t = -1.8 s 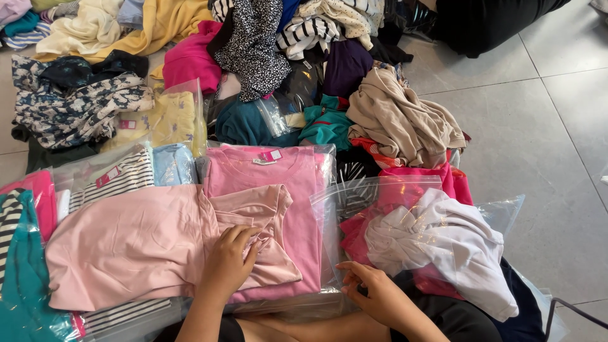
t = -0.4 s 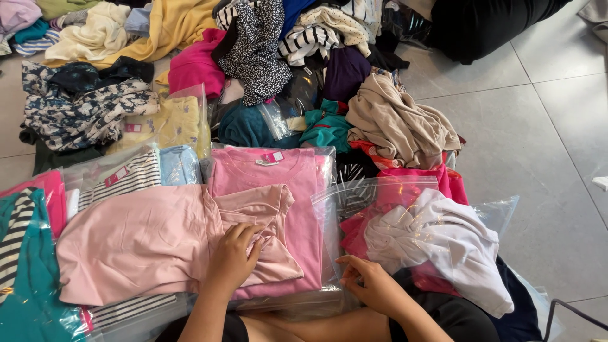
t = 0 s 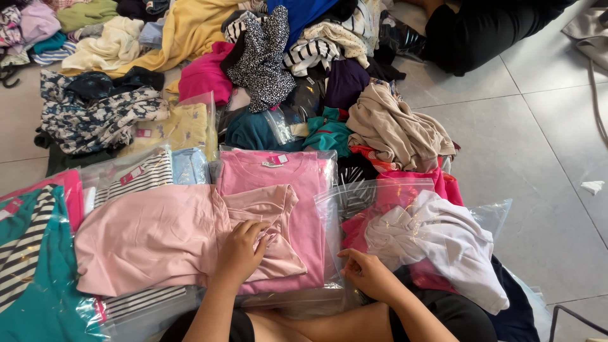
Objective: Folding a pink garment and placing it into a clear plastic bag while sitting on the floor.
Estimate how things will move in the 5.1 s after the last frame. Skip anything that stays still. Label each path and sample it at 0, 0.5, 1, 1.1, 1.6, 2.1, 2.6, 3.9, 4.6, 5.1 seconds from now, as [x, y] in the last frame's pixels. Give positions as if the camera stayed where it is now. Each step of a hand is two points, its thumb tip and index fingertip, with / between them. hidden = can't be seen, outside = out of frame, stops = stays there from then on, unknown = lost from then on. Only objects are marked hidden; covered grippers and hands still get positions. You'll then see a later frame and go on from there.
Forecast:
light pink garment: [188, 237] [189, 238] [191, 239] [192, 239] [195, 238] [197, 238] [197, 235] [209, 242] [224, 242] [226, 241]
left hand: [264, 240]/[268, 224] [266, 241]/[270, 226] [277, 251]/[274, 230] [284, 255]/[279, 235] [293, 257]/[292, 238] [292, 255]/[291, 239] [296, 258]/[283, 217] [290, 249]/[295, 235] [306, 270]/[308, 250] [306, 269]/[308, 250]
right hand: [345, 274]/[338, 258] [342, 271]/[337, 252] [334, 284]/[329, 258] [334, 286]/[327, 261] [334, 290]/[325, 270] [336, 292]/[326, 273] [336, 292]/[328, 273] [338, 289]/[333, 272] stops

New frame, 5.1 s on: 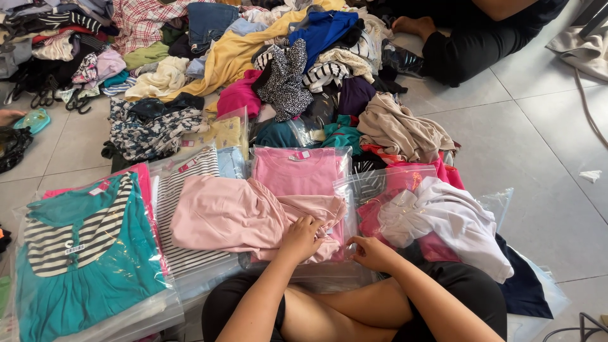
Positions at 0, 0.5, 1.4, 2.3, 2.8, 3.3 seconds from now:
left hand: [321, 241]/[322, 225] [321, 240]/[322, 225] [320, 241]/[322, 225] [319, 230]/[318, 212] [317, 236]/[310, 208] [317, 237]/[312, 213]

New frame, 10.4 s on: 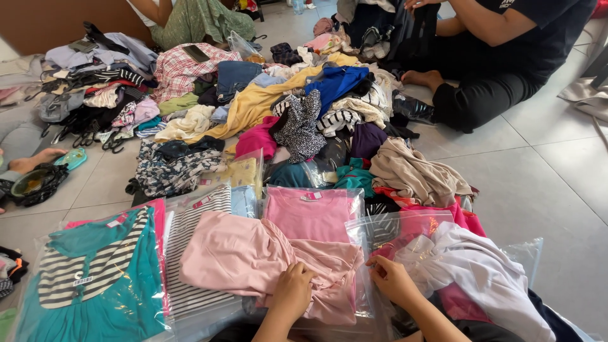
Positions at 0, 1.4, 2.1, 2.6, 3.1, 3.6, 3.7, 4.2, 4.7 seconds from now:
left hand: [308, 285]/[315, 277] [309, 281]/[299, 267] [311, 285]/[312, 283] [307, 287]/[313, 284] [308, 289]/[312, 275] [305, 287]/[306, 283] [309, 289]/[310, 283] [242, 266]/[234, 263] [228, 268]/[218, 259]
right hand: [372, 273]/[368, 266] [297, 271]/[286, 246] [360, 285]/[354, 273] [359, 282]/[358, 270] [359, 280]/[358, 259] [358, 279]/[357, 258] [358, 279]/[356, 258] [360, 277]/[361, 255] [361, 277]/[359, 260]

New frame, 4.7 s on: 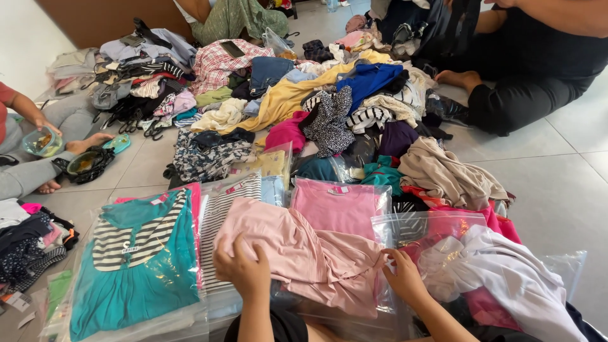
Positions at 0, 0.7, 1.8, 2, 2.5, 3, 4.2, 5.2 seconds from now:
left hand: [258, 247]/[249, 238] [295, 249]/[295, 239] [297, 249]/[300, 241] [292, 248]/[293, 239] [236, 246]/[211, 240] [238, 248]/[227, 244] [245, 245]/[233, 239] [281, 247]/[275, 231]

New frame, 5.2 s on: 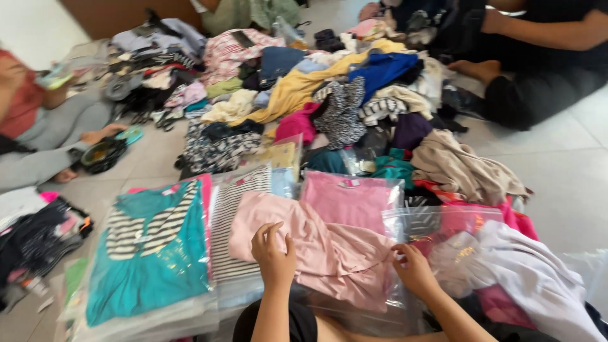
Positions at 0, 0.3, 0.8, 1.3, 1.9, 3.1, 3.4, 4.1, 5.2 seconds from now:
left hand: [289, 239]/[283, 223] [297, 240]/[293, 226] [296, 240]/[294, 228] [296, 239]/[294, 228] [297, 240]/[295, 229] [232, 233]/[219, 226] [242, 227]/[229, 224] [226, 234]/[225, 233] [221, 243]/[226, 236]

